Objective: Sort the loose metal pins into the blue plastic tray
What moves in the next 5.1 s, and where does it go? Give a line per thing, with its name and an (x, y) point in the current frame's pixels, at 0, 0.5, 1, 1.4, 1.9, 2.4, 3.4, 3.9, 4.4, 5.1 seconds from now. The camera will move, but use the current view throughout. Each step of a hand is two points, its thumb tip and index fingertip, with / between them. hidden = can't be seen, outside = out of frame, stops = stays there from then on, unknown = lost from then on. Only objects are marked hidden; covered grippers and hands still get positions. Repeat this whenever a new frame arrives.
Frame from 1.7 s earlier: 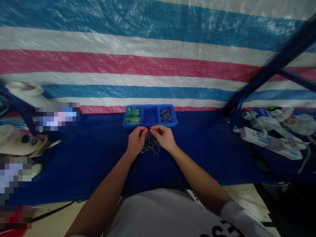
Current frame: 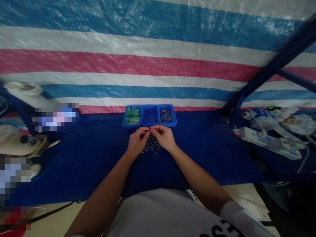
left hand: (149, 132)/(149, 130) (147, 131)/(148, 131) (147, 131)/(147, 134) (147, 131)/(145, 138) (148, 132)/(149, 133) (147, 131)/(147, 136) (147, 132)/(150, 130) stops

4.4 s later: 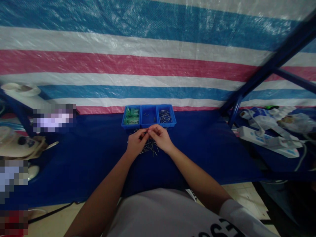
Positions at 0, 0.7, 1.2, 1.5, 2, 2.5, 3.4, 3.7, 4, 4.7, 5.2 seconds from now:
right hand: (149, 131)/(149, 130) (150, 130)/(149, 130) (150, 130)/(149, 131) (151, 130)/(150, 135) (149, 130)/(149, 132) (151, 128)/(151, 138) (150, 130)/(149, 134) (149, 132)/(148, 132) (151, 128)/(151, 137) (150, 130)/(149, 131) (152, 128)/(152, 134)

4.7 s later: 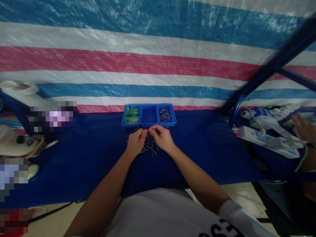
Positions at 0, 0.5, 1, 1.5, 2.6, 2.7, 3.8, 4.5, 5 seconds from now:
left hand: (146, 130)/(146, 136) (148, 132)/(148, 131) (146, 131)/(147, 136) (146, 131)/(147, 134) (147, 132)/(147, 130) (147, 131)/(147, 130) (146, 131)/(147, 133) stops

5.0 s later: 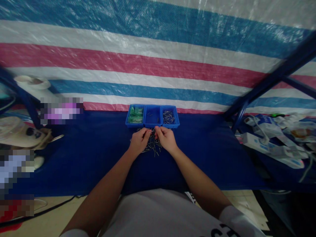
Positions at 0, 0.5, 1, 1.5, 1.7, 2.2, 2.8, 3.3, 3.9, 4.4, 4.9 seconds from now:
small metal pin: (154, 130) (154, 129) (153, 129) (153, 129) (153, 128) (153, 129) (166, 123) (168, 122) hidden hidden hidden
right hand: (156, 127)/(155, 135) (156, 126)/(156, 135) (155, 127)/(155, 136) (156, 126)/(156, 136) (156, 126)/(156, 135) (156, 126)/(156, 135) (167, 119)/(163, 128) (170, 118)/(165, 126) (157, 128)/(158, 131) (158, 134)/(157, 132) (159, 134)/(156, 132)

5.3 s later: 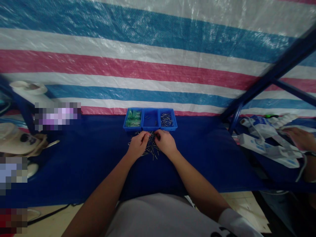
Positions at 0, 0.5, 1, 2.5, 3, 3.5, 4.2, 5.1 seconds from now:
right hand: (157, 137)/(155, 134) (158, 136)/(155, 134) (154, 132)/(151, 129) stops

